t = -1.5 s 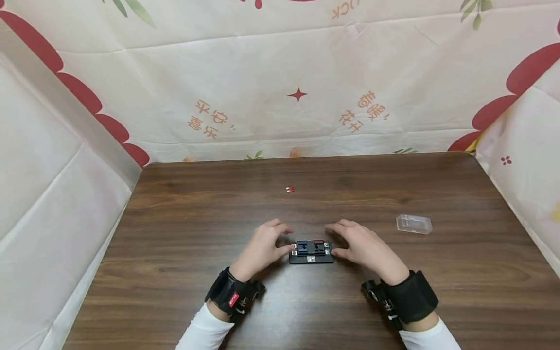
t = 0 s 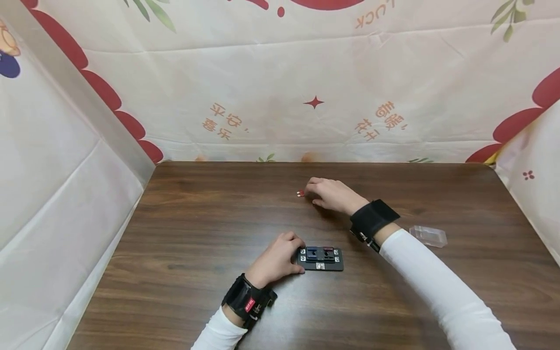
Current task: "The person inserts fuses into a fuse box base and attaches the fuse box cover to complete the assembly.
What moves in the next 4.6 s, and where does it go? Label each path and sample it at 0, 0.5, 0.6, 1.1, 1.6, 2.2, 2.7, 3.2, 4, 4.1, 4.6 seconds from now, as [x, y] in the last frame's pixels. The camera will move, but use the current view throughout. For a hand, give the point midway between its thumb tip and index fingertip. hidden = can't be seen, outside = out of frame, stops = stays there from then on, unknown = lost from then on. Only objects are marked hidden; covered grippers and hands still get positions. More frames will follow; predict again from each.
small red blade fuse: [301, 194] [300, 196] hidden hidden hidden hidden hidden hidden [338, 235] [339, 238] [337, 249]
right hand: [318, 199] [312, 198] [313, 199] [317, 199] [324, 202] [333, 205] [338, 213] [340, 224] [347, 235] [348, 236] [346, 248]

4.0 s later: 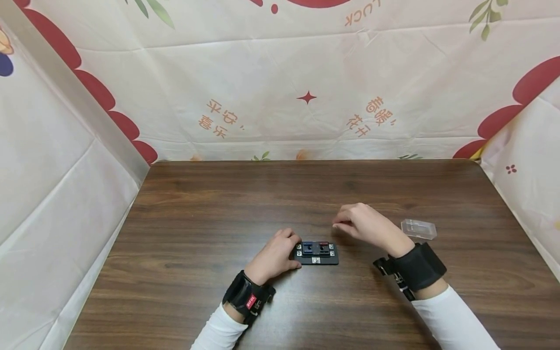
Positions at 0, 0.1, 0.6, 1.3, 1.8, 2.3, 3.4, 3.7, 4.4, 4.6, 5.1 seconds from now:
small red blade fuse: [333, 227] [334, 228] [333, 239] [325, 246] [322, 248] stops
right hand: [342, 226] [344, 228] [342, 239] [334, 250] [329, 252] [328, 252] [334, 252] [335, 253] [334, 253] [334, 253] [339, 250]

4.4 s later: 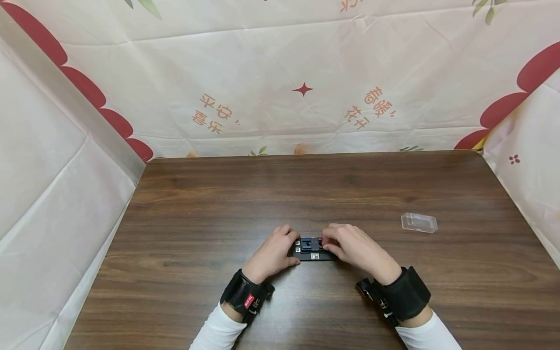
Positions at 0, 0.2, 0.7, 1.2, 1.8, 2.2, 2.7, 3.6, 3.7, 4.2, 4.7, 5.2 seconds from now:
clear plastic fuse box cover: [419, 223] [419, 223] [419, 223] [419, 223] [419, 223] [418, 218] [419, 219] [390, 223] [387, 224] [371, 230] [357, 234] [340, 237]
right hand: [333, 248] [333, 248] [338, 246] [366, 224] [398, 213] [409, 213] [416, 217] [389, 223] [386, 224] [371, 230] [356, 235] [340, 240]

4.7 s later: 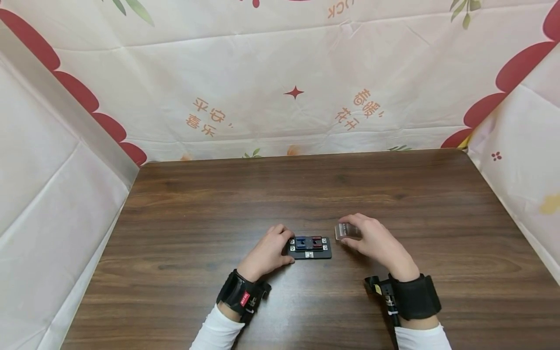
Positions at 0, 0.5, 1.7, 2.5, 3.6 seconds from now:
clear plastic fuse box cover: [351, 231] [334, 236] [304, 240] [309, 240] [311, 238]
left hand: [303, 249] [303, 249] [303, 246] [311, 240] [312, 239]
right hand: [350, 232] [334, 237] [307, 241] [321, 239] [324, 238]

